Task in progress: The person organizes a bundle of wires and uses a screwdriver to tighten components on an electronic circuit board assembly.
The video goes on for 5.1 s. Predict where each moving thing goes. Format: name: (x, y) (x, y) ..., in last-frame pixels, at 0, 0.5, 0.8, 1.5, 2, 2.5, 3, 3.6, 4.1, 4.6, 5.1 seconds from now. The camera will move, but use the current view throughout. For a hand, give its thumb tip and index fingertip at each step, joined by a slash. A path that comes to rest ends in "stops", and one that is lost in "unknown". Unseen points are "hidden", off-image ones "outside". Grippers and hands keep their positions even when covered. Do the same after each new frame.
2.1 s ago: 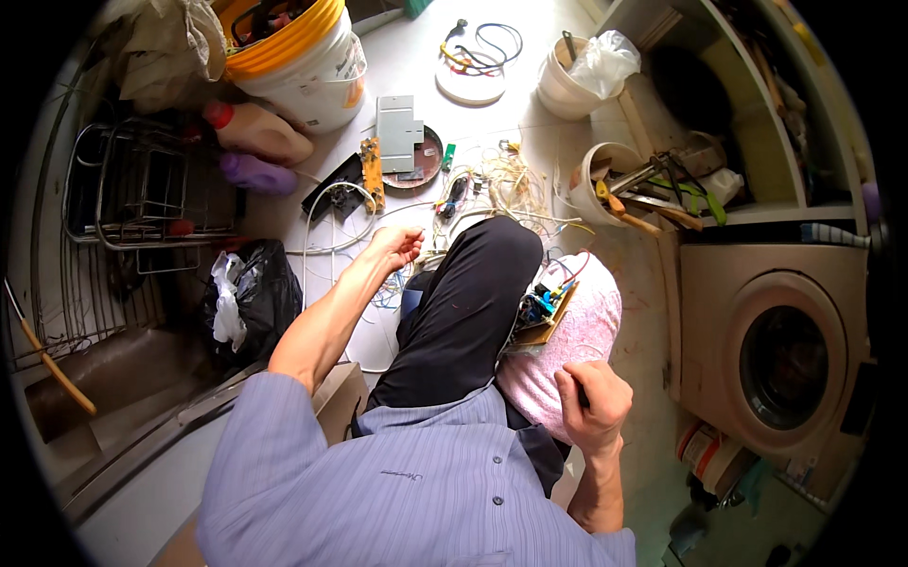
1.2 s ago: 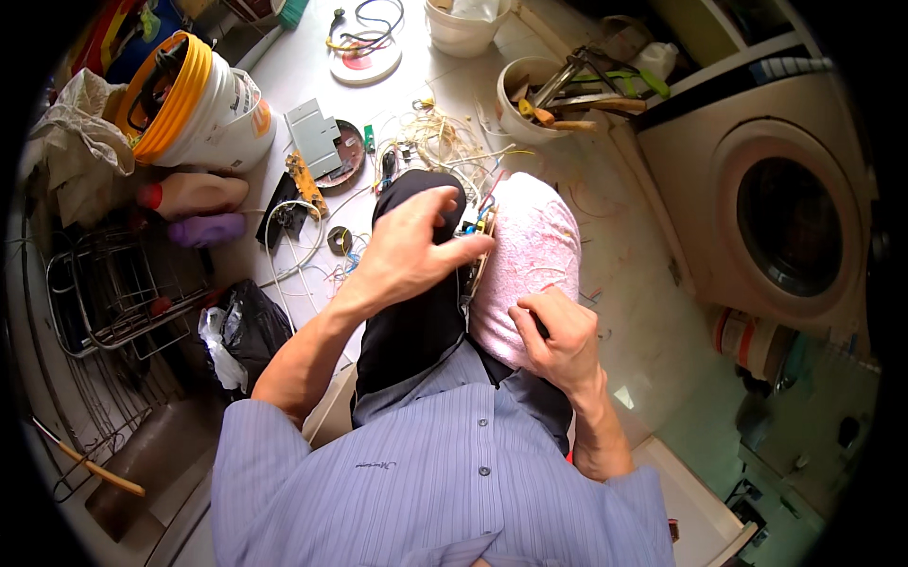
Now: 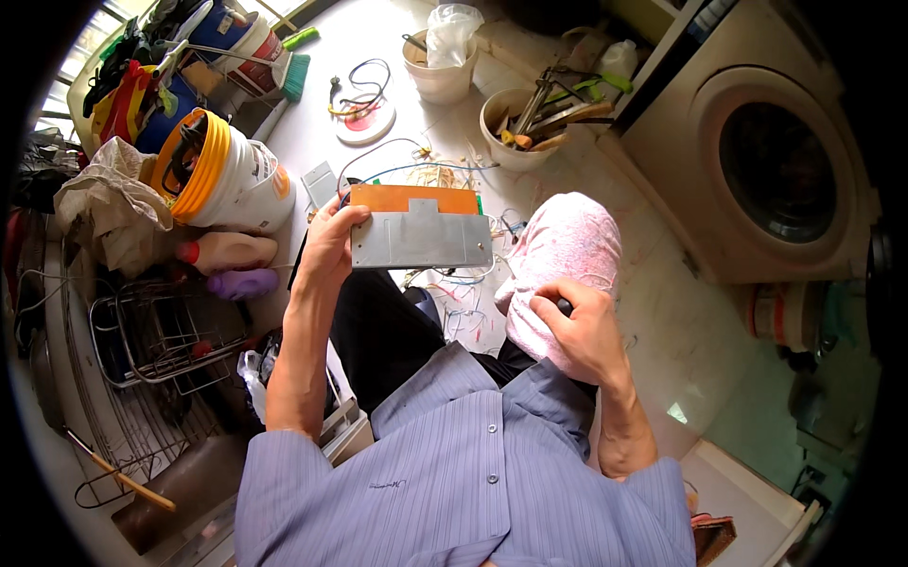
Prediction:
orange circuit board with wires: (414, 203) (443, 184) (465, 214) (481, 273) (466, 285) (467, 301) (453, 312) stops
notched gray metal plate: (421, 238) (453, 220) (502, 235) (517, 266) (493, 252) (483, 264) (462, 276) stops
black-handled screwdriver: (563, 306) (543, 249) (572, 271) (580, 259) (613, 245) (656, 225) (586, 227) (539, 249) (540, 265) (540, 264) (542, 242)
left hand: (366, 211)/(372, 191) (380, 220)/(394, 200) (443, 266)/(430, 225) (456, 240)/(442, 194) (459, 244)/(453, 228) (442, 258)/(435, 250) (435, 274)/(433, 255) (437, 274)/(424, 266) (437, 272)/(427, 268) (441, 269)/(416, 274) (445, 275)/(427, 271)
right hand: (538, 302)/(540, 295) (510, 250)/(509, 253) (535, 216)/(537, 223) (523, 237)/(515, 225) (485, 204)/(477, 186) (667, 133)/(663, 116) (685, 190)/(670, 167) (560, 247)/(570, 239) (568, 260)/(573, 261) (567, 260)/(573, 259) (567, 219)/(581, 253)

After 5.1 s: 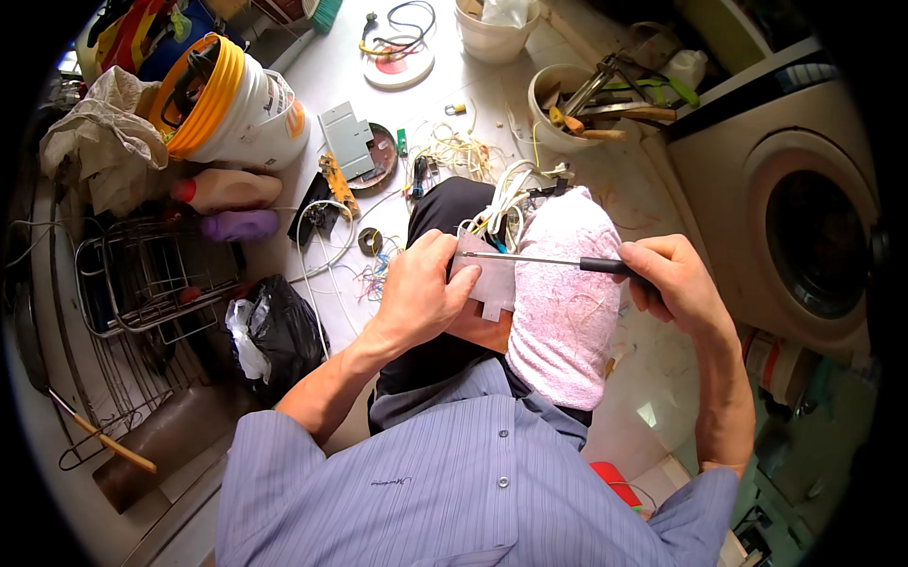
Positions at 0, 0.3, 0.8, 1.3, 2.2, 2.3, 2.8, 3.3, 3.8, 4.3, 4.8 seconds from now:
orange circuit board with wires: (477, 320) (482, 327) (481, 325) (470, 306) (471, 307) (470, 307) (472, 306) stops
black-handled screwdriver: (590, 264) (598, 271) (589, 276) (602, 279) (606, 276) (603, 284) (609, 284) (608, 283) (607, 281) (606, 275) (606, 270)
left hand: (472, 271)/(452, 261) (477, 276)/(461, 262) (466, 274)/(459, 263) (463, 258)/(471, 256) (469, 268)/(472, 266) (469, 268)/(471, 267) (476, 264)/(478, 268) (480, 254)/(471, 266) stops
right hand: (624, 248)/(627, 286) (628, 268)/(626, 294) (617, 294)/(622, 278) (686, 234)/(628, 242) (683, 238)/(662, 245) (680, 255)/(675, 252) (673, 270)/(664, 263) (665, 287)/(663, 261) (665, 275)/(648, 270) (649, 275)/(649, 257) (657, 268)/(661, 238)

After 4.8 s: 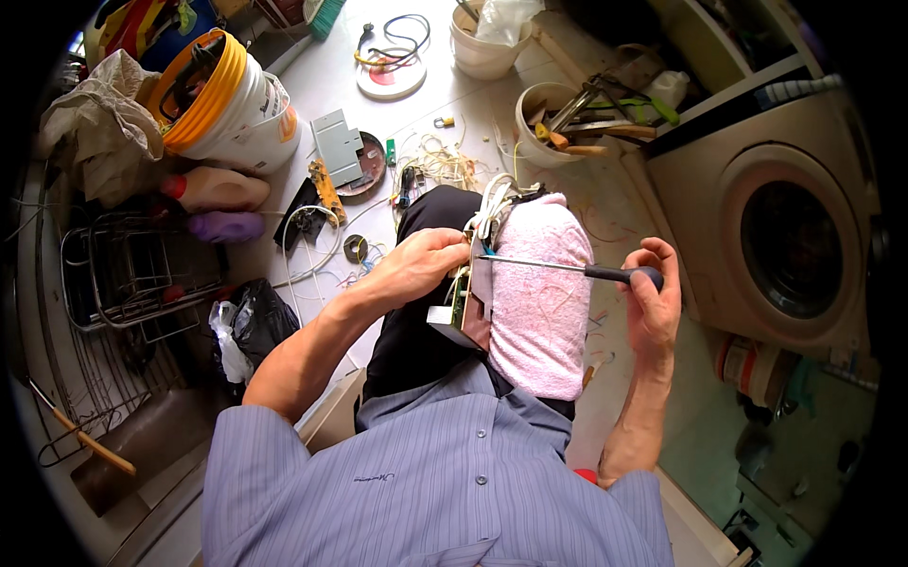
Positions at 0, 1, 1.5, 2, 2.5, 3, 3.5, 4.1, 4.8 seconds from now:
black-handled screwdriver: (590, 271) (587, 273) (587, 269) (588, 271) (586, 269) (585, 273) (583, 276) (587, 274) (672, 321)
left hand: (469, 249)/(462, 271) (468, 259)/(469, 267) (467, 252)/(469, 269) (466, 250)/(469, 266) (468, 249)/(472, 262) (465, 247)/(468, 263) (464, 253)/(468, 261) (471, 258)/(472, 263) (481, 281)/(473, 260)
right hand: (638, 268)/(641, 241) (643, 257)/(632, 254) (636, 266)/(635, 247) (630, 264)/(628, 245) (637, 256)/(626, 245) (631, 260)/(624, 251) (620, 267)/(621, 250) (624, 261)/(624, 252) (672, 264)/(672, 260)

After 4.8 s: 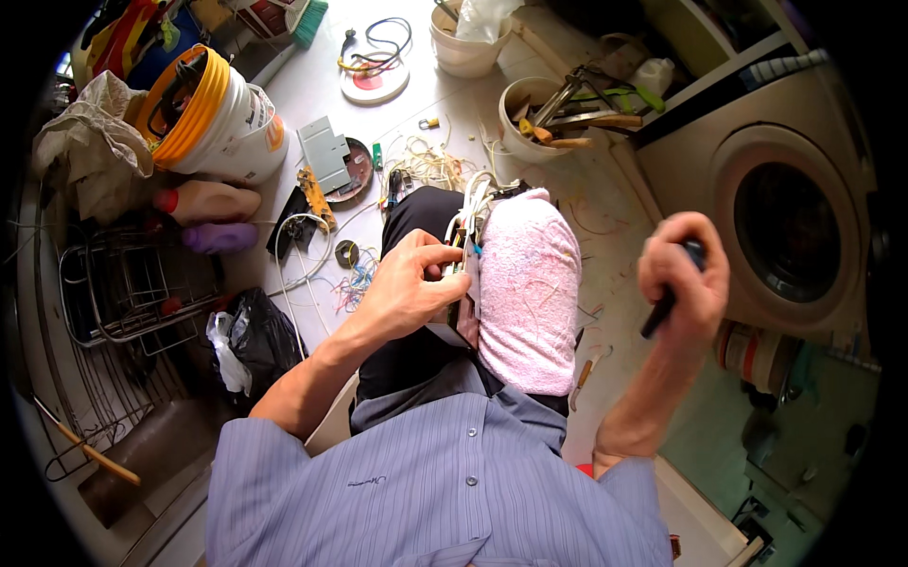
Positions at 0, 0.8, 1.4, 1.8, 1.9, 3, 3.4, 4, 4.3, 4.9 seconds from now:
orange circuit board with wires: (461, 292) (457, 292) (455, 279) (453, 289) (453, 289) (458, 280) (456, 267) (424, 259) (420, 247) (514, 295)
notched gray metal plate: (472, 285) (470, 283) hidden hidden hidden (474, 283) (475, 281) (540, 260) (584, 252) (619, 217)
black-handled screwdriver: (660, 312) (538, 296) (525, 328) (534, 330) (540, 333) (570, 343) (561, 331) (613, 313) (639, 303) (651, 290)
left hand: (466, 280)/(458, 259) (457, 278)/(453, 254) (449, 301)/(447, 294) (427, 280)/(420, 280) (392, 246)/(392, 256) (475, 335)/(446, 271) (463, 315)/(447, 275) (386, 244)/(396, 222) (376, 225)/(384, 209) (503, 341)/(498, 310)
right hand: (657, 254)/(657, 250) (494, 240)/(495, 247) (459, 281)/(465, 293) (468, 286)/(465, 286) (479, 282)/(475, 276) (482, 304)/(484, 272) (483, 278)/(487, 266) (574, 241)/(568, 244) (617, 243)/(611, 246) (657, 222)/(660, 235)

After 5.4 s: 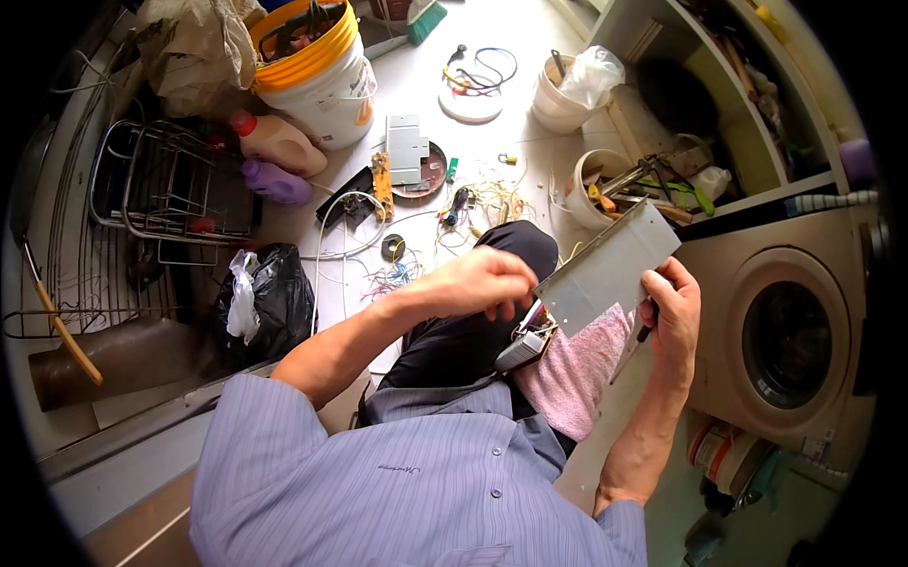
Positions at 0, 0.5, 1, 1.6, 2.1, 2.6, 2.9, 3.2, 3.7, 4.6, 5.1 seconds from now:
notched gray metal plate: (607, 268) (523, 213) (417, 250) (409, 256) (397, 269) (371, 248) (374, 250) (362, 262) (353, 262) (366, 226) (385, 230)
black-handled screwdriver: (644, 332) (628, 324) (633, 312) (631, 310) (627, 310) (624, 309) stops
dark round magnet: (393, 248) (393, 248) (393, 248) hidden hidden (382, 246) (380, 239) (375, 256) (365, 255) (370, 220) (370, 220)
left hand: (527, 294)/(532, 295) (493, 236)/(505, 243) (426, 262)/(425, 260) (403, 278)/(405, 276) (389, 273)/(391, 274) (360, 253)/(359, 254) (358, 257)/(359, 262) (350, 255)/(349, 262) (346, 247)/(345, 248) (349, 248)/(346, 246) (366, 232)/(368, 235)
right hand: (647, 270)/(650, 281) (610, 262)/(607, 260) (613, 295)/(612, 297) (613, 291)/(612, 293) (610, 288)/(610, 289) stops

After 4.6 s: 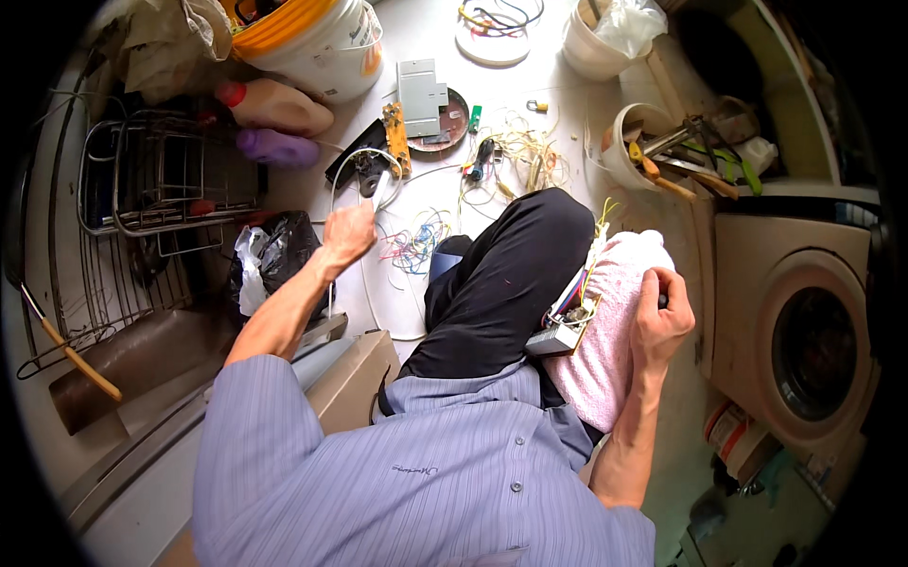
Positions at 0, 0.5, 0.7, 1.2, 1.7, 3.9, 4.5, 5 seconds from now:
orange circuit board with wires: (567, 320) (567, 320) (567, 320) (567, 320) (571, 314) (595, 258) (570, 282) (576, 285)
notched gray metal plate: (380, 191) (402, 193) (426, 202) (428, 88) stops
black-handled screwdriver: (663, 302) (661, 305) (662, 306) (660, 307) (659, 302) (672, 334) (736, 392) (705, 386)
left hand: (364, 217)/(360, 214) (381, 196)/(384, 199) (411, 195)/(414, 199) (430, 158)/(425, 158) (547, 337)/(550, 293) (571, 248)/(577, 206) (538, 292)/(544, 258) (580, 304)/(576, 241)
right hand: (654, 276)/(655, 274) (653, 277)/(656, 275) (652, 278)/(655, 276) (651, 279)/(653, 276) (651, 277)/(655, 276) (661, 316)/(668, 305) (796, 411)/(798, 392) (719, 403)/(729, 401)

